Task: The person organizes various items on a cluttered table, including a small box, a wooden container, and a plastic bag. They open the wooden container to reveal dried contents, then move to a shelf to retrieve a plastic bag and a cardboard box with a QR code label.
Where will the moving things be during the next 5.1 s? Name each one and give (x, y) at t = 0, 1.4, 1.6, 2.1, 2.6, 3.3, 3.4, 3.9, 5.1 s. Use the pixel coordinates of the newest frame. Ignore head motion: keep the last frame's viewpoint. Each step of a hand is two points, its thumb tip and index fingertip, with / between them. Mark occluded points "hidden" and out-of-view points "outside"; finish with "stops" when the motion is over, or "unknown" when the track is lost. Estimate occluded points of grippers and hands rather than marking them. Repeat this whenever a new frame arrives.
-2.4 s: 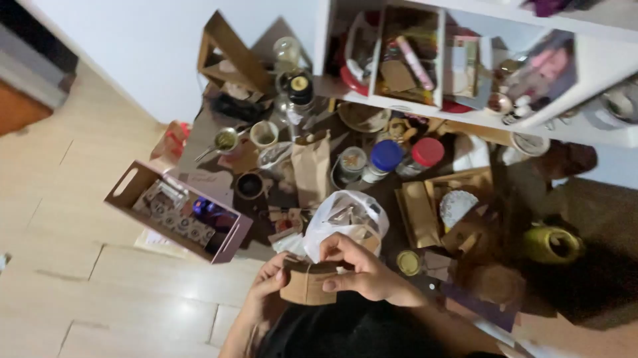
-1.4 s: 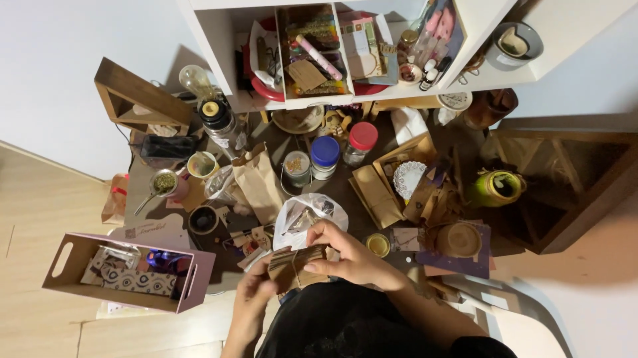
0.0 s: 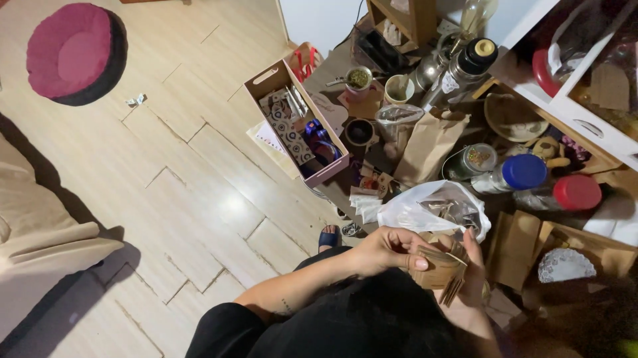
bundle of brown cardboard tags tied with twine: (439, 271) (285, 96) (286, 96) (281, 98) (276, 100) stops
white plastic bag with wooden pieces: (439, 211) (439, 211) (439, 211) (439, 211) (439, 211) (436, 226) (435, 216) (445, 217) (468, 235)
small colorful pink tin: hidden hidden hidden hidden hidden hidden hidden (466, 273) (561, 273)
left hand: (423, 266)/(435, 253) (276, 95)/(273, 95) (276, 101)/(276, 94) (278, 102)/(283, 96) (315, 170)/(305, 159) (425, 240)/(441, 211) (437, 243)/(447, 219) (464, 211)/(463, 204) (513, 257)/(539, 242)
right hand: (469, 229)/(448, 261) (417, 245)/(415, 242) (412, 244)/(411, 240) (410, 246)/(410, 242) (424, 238)/(425, 242) (458, 243)/(502, 225) (445, 246)/(466, 236) (487, 264)/(496, 261) (528, 290)/(594, 262)

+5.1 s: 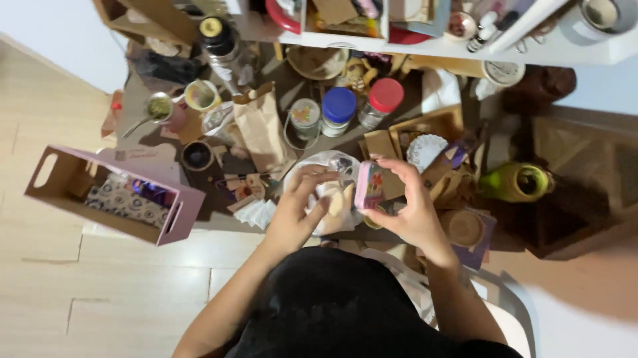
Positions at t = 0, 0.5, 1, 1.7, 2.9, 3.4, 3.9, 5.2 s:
small colorful pink tin: (369, 186) (255, 195) (185, 196) (203, 189) (216, 178) (215, 193) (260, 191) (185, 237)
left hand: (329, 200)/(338, 174) (251, 194)/(254, 170) (188, 214)/(156, 174) (196, 200)/(183, 164) (164, 192)/(178, 166) (231, 197)/(220, 171) (266, 192)/(260, 179) (157, 217)/(168, 221)
right hand: (360, 215)/(381, 162) (249, 228)/(241, 168) (207, 204)/(197, 162) (225, 179)/(205, 154) (241, 167)/(223, 186) (228, 187)/(223, 195) (260, 201)/(263, 186) (220, 251)/(219, 242)

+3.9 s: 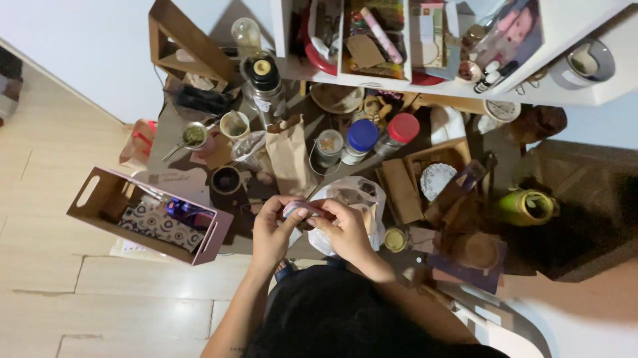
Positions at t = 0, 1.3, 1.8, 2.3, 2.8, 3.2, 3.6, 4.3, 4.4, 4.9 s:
small colorful pink tin: (301, 210) (230, 252) (120, 124) (159, 151) stops
small wooden piece with eye engraving: hidden hidden hidden hidden hidden hidden (254, 206) (261, 206) (262, 205) (209, 274)
left hand: (308, 210)/(301, 199) (208, 233)/(219, 236) (115, 124)/(110, 123) (158, 156)/(152, 150) (125, 128)/(115, 122) (144, 250)/(152, 270) (214, 303)/(216, 304) (209, 322)/(211, 310) (208, 321)/(210, 310) (228, 276)/(232, 268)
right hand: (303, 218)/(305, 205) (266, 265)/(264, 257) (276, 253)/(275, 251) (301, 249)/(299, 244) (277, 247)/(273, 240) (250, 274)/(250, 271) (233, 288)/(243, 285) (274, 208)/(269, 198) (276, 208)/(270, 197) (227, 274)/(224, 262)

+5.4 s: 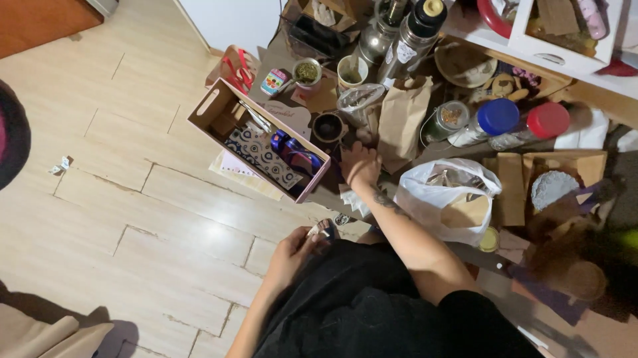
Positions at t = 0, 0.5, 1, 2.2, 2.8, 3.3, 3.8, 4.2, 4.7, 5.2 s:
small wooden piece with eye engraving: (315, 232) (311, 227) (311, 202) (311, 151) (319, 154) (325, 159) (325, 146) (340, 142) (438, 150) (556, 194)
wooden strip with moon cutout: hidden (347, 155) (368, 156) (347, 188) (354, 189) (359, 192) (355, 181) (364, 180) (466, 171) (538, 170)
left hand: (321, 237)/(324, 234) (310, 227)/(321, 222) (304, 206)/(313, 197) (324, 156)/(316, 127) (328, 161)/(318, 132) (332, 168)/(324, 144) (312, 157)/(322, 131) (340, 153)/(335, 129) (430, 150)/(428, 134) (553, 197)/(545, 184)
right hand: (346, 162)/(359, 154) (350, 159)/(366, 140) (378, 167)/(382, 154) (356, 199)/(353, 221) (368, 200)/(364, 223) (374, 203)/(371, 225) (367, 192)/(358, 208) (374, 193)/(366, 205) (470, 196)/(458, 195) (535, 215)/(536, 206)

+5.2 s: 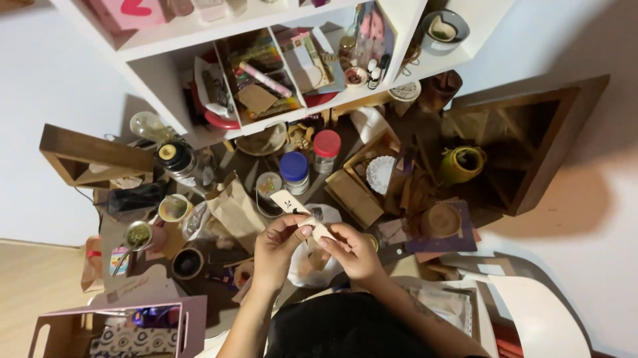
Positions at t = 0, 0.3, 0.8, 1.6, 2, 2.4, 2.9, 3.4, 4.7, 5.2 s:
small wooden piece with eye engraving: (310, 225) (342, 218) (359, 192) (469, 65) (467, 30) (455, 32) (466, 27) hidden hidden hidden
wooden strip with moon cutout: (297, 212) (321, 196) (344, 180) (465, 48) (458, 19) (449, 26) (458, 19) hidden hidden hidden
round white lace-edged dish: (382, 174) (382, 174) (382, 174) (382, 174) (382, 174) (382, 174) (382, 174) (382, 174) (410, 156) (411, 160)
left hand: (311, 227)/(308, 217) (340, 217)/(341, 210) (365, 202)/(345, 176) (302, 240)/(297, 233) (266, 273)/(270, 263) (291, 254)/(287, 249) (296, 248)/(300, 248) (285, 297)/(292, 314) (286, 325)/(291, 329) (314, 247)/(304, 213)
right hand: (321, 241)/(321, 232) (344, 228)/(337, 226) (369, 197)/(358, 199) (472, 66)/(470, 67) (473, 28)/(468, 30) (465, 29)/(469, 34) (474, 47)/(483, 38) (406, 195)/(403, 190) (404, 183)/(397, 170) (379, 241)/(373, 225)

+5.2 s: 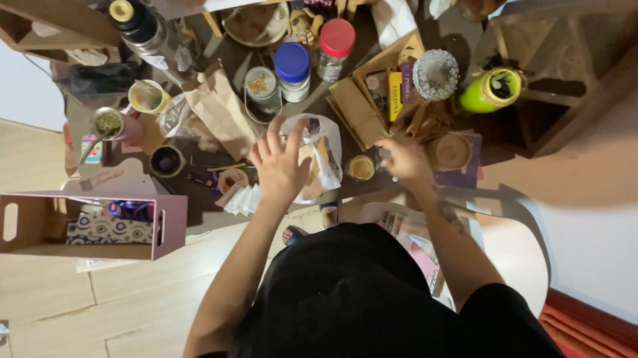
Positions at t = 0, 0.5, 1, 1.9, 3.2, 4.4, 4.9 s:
white plastic bag with wooden pieces: (309, 159) (303, 158) (285, 149) stops
round wooden container with engraved lid: (451, 152) (451, 152) (452, 153) (280, 185) (279, 197) (277, 192) (282, 187)
left hand: (308, 161)/(301, 119) (286, 142)/(284, 133) (289, 172)/(277, 149) (269, 285)/(196, 186) (234, 299)/(136, 213) (257, 269)/(169, 207) (265, 266)/(195, 204)
right hand: (380, 165)/(377, 147) (354, 192)/(360, 151) (441, 165)/(477, 132) (260, 241)/(250, 161) (263, 255)/(257, 177) (229, 245)/(255, 182) (268, 225)/(269, 171)

